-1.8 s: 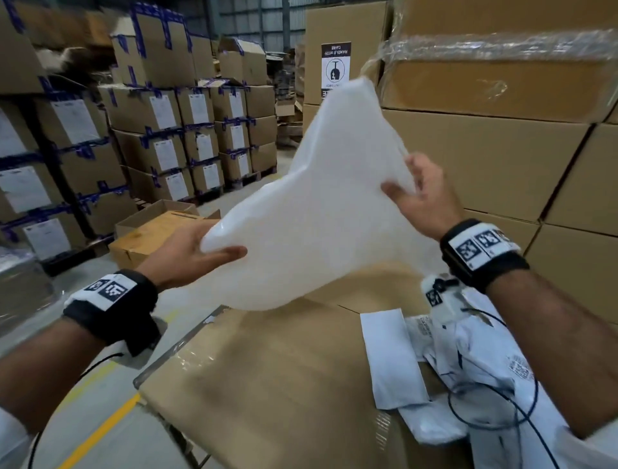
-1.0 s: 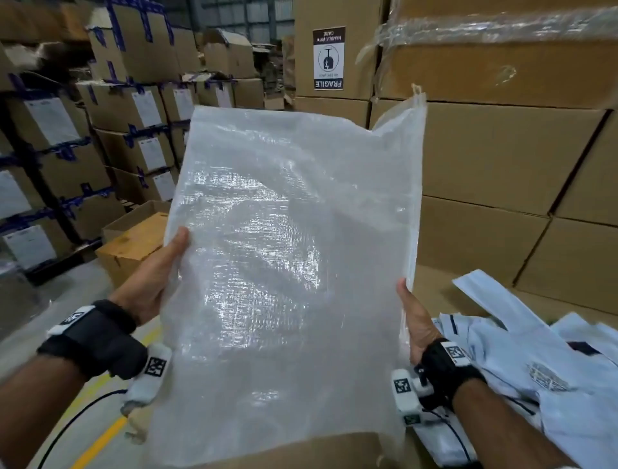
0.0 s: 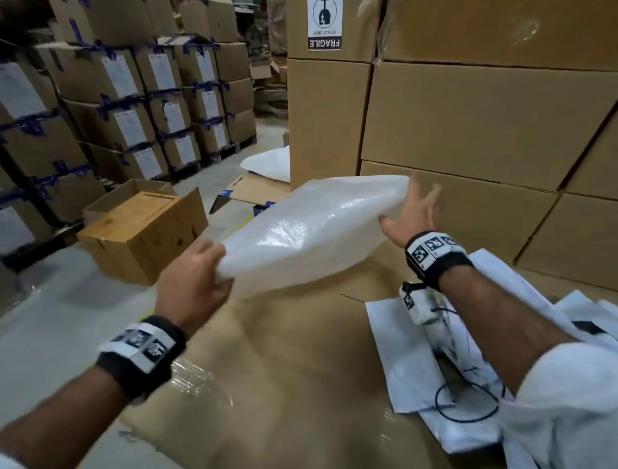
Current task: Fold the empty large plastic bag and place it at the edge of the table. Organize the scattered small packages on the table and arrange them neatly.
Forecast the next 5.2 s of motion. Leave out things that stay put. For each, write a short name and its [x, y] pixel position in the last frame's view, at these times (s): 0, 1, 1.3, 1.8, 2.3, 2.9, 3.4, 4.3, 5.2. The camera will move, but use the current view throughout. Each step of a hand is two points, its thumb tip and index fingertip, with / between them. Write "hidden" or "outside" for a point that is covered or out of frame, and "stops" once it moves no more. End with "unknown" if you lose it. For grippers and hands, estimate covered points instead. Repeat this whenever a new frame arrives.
large translucent plastic bag: [309, 232] [318, 277] [297, 272] [301, 282] [309, 294] [304, 266] [295, 256] stops
bulky white package with barcode: hidden hidden hidden hidden hidden hidden hidden outside [581, 407]
left hand: [230, 280]/[225, 266] [285, 339]/[303, 321] [276, 336]/[301, 323] [297, 341]/[304, 310] [288, 289]/[277, 274] [303, 331]/[304, 298] [477, 397]/[475, 365] [579, 386]/[558, 327] [508, 373]/[468, 321]
right hand: [384, 220]/[411, 181] [339, 299]/[385, 280] [342, 294]/[344, 266] [292, 278]/[305, 242] [311, 282]/[322, 254] [342, 319]/[351, 288] [511, 398]/[524, 360] outside/[605, 399] [546, 394]/[558, 352]

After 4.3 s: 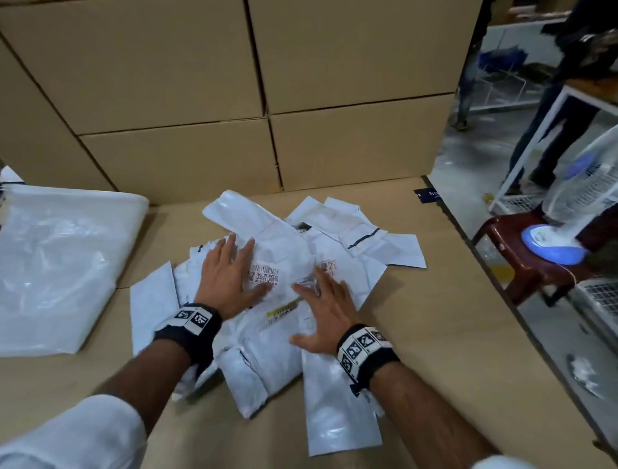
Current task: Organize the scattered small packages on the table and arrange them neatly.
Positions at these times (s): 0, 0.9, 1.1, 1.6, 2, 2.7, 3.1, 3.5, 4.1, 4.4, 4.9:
flat white package with barcode: [343, 271] [343, 271] [344, 264] [328, 265] [330, 270] [351, 271] [363, 271] [375, 272] [363, 270] [357, 269] [376, 272]
bulky white package with barcode: [266, 314] [177, 320] [188, 303] [167, 326] [259, 312] stops
white package with black stripe: hidden hidden hidden hidden hidden hidden hidden [413, 330] [409, 317] stops
long narrow white package: [249, 220] [249, 220] [249, 220] [249, 220] [249, 220] [249, 220] [235, 241] [212, 249] [189, 237] [197, 230] [201, 223]
left hand: [268, 284]/[252, 242] [222, 299]/[203, 266] [225, 283]/[208, 253] [212, 286]/[201, 295] [261, 283]/[237, 254] [315, 295]/[318, 299] [289, 252]/[275, 226] [249, 264]/[230, 244] [231, 240]/[212, 226] [236, 230]/[224, 220] [320, 234]/[309, 231]
right hand: [290, 338]/[295, 284] [269, 298]/[278, 259] [282, 280]/[295, 245] [273, 320]/[277, 308] [330, 287]/[335, 244] [383, 267]/[372, 260] [320, 306]/[320, 272] [424, 317]/[412, 309] [298, 238]/[282, 219] [339, 237]/[348, 215] [353, 231]/[359, 221]

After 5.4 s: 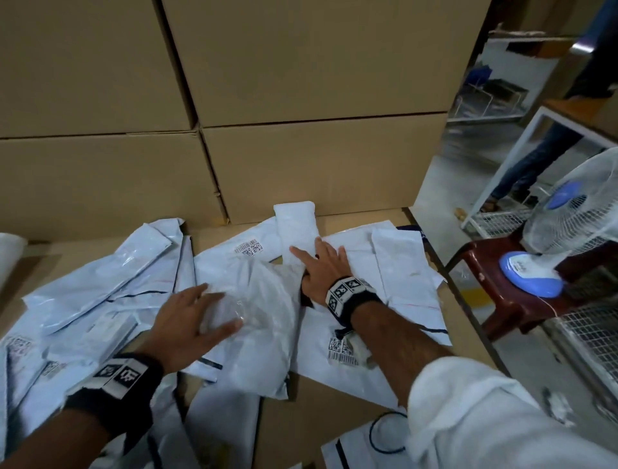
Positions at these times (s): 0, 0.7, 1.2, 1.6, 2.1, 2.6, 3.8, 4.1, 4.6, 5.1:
white package with bold lettering: hidden [143, 457] outside outside outside outside outside outside stops
small white package with tape: hidden [184, 416] [184, 416] [184, 416] [184, 416] [184, 416] [197, 400] [213, 349] [177, 353] [209, 359]
small white black-striped package: hidden [174, 355] [174, 355] [174, 355] [174, 355] [174, 355] [174, 355] [174, 355] [174, 355] [176, 382]
white package with QR label: hidden hidden [9, 381] [9, 381] [9, 381] [9, 381] [9, 381] [9, 381] outside outside
left hand: [238, 324]/[225, 294] [98, 417]/[73, 344] outside outside outside outside outside [126, 371]/[125, 330] [87, 317]/[72, 307] [175, 390]/[171, 363]
right hand: [308, 275]/[294, 246] [220, 444]/[233, 359] outside outside outside outside outside/[201, 420] [169, 421]/[206, 352] [167, 380]/[158, 374] [210, 400]/[203, 383]

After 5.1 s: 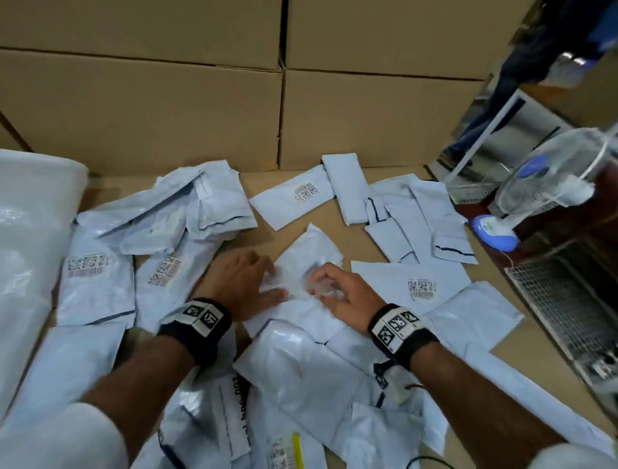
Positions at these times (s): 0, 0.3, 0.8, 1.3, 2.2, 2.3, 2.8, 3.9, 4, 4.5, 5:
flat white package with barcode: [413, 285] [416, 285] [440, 287] [430, 293] stops
long flat white package: [63, 372] [63, 372] [63, 372] [63, 372] [63, 372] [63, 372] outside outside outside hidden hidden
white package with bold lettering: [217, 416] [217, 416] [217, 416] [217, 416] [217, 416] [217, 416] [179, 421] outside stops
small white package with tape: [309, 271] [302, 286] [310, 271] [309, 259] [350, 249] [354, 253] [353, 275] [353, 275] [353, 275] [267, 286] [276, 294]
small white black-striped package: [280, 290] [271, 251] [274, 258] [273, 274] [260, 276] [259, 281] [219, 295] [178, 331] [180, 322] hidden hidden
left hand: [288, 293]/[271, 277] [250, 268]/[245, 266] [303, 308]/[268, 260] [272, 301]/[263, 269] [258, 306]/[240, 272] [235, 293]/[214, 269] [89, 416]/[85, 380] [196, 403]/[185, 359] [227, 371]/[210, 335] [236, 299]/[227, 289] [213, 250]/[202, 230]
right hand: [320, 298]/[315, 285] [346, 301]/[344, 273] [370, 294]/[381, 275] [329, 300]/[313, 283] [348, 304]/[337, 283] [319, 303]/[314, 279] [162, 388]/[157, 353] [275, 418]/[271, 357] [277, 386]/[282, 334] [296, 337]/[294, 295] [381, 441]/[366, 404]

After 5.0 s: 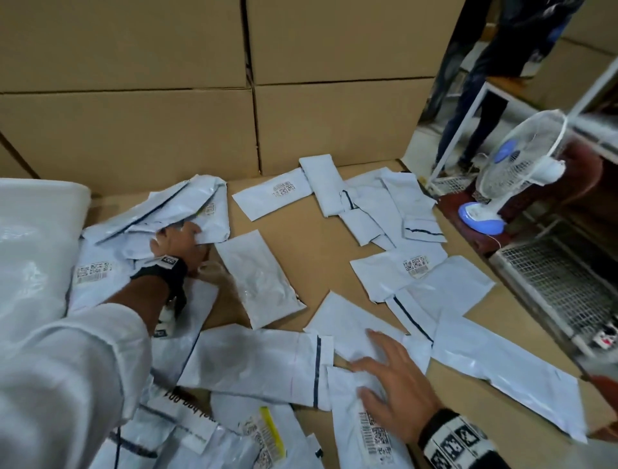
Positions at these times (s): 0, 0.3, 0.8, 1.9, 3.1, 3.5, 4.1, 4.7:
white package with faint label: hidden hidden hidden [385, 184] [385, 184] [379, 181] [377, 186] [401, 172]
bulky white package with barcode: [365, 425] [360, 412] [354, 404] hidden hidden hidden hidden hidden
left hand: [205, 249]/[194, 232] [227, 250]/[225, 242] [323, 318]/[305, 276] [349, 246]/[324, 234] [360, 250]/[335, 229] [357, 215]/[348, 190] [354, 223]/[330, 207] [351, 212]/[347, 206]
right hand: [361, 393]/[347, 364] [351, 347]/[346, 346] [358, 350]/[364, 304] [353, 266]/[341, 233] [394, 225]/[384, 216] [380, 204]/[370, 184] [387, 196]/[385, 195] [410, 185]/[409, 184]

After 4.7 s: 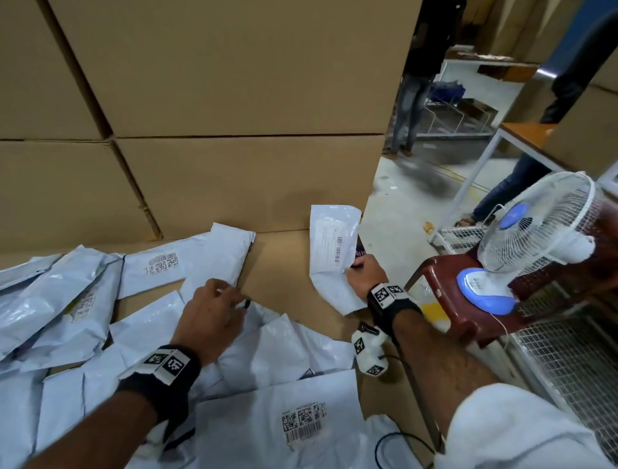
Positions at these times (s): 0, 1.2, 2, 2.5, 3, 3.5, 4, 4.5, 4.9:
white package with faint label: [335, 253] [344, 256] [337, 254] [348, 278] [348, 278] [348, 278] [348, 278] [348, 278] [349, 272]
small narrow padded white package: [220, 259] [285, 260] [295, 262] [294, 269] stops
flat white package with barcode: [282, 421] [282, 421] [282, 421] [282, 421] [282, 421] [290, 447] [275, 365] [299, 395] [298, 392]
white package with yellow-striped label: hidden hidden hidden [307, 345] [299, 361] [329, 353] [359, 378] [361, 400] [364, 401]
left hand: [240, 313]/[238, 303] [268, 269]/[262, 257] [294, 297]/[289, 266] [273, 368]/[259, 331] [192, 368]/[189, 331] [291, 448]/[287, 419] [257, 350]/[249, 323] [286, 388]/[272, 325] [339, 414]/[322, 374]
right hand: [350, 270]/[352, 267] [285, 291]/[288, 253] [326, 291]/[329, 268] [313, 385]/[319, 340] [309, 379]/[323, 345] [333, 402]/[342, 360] [345, 409]/[376, 365] [364, 359]/[384, 334] [331, 338]/[343, 295]

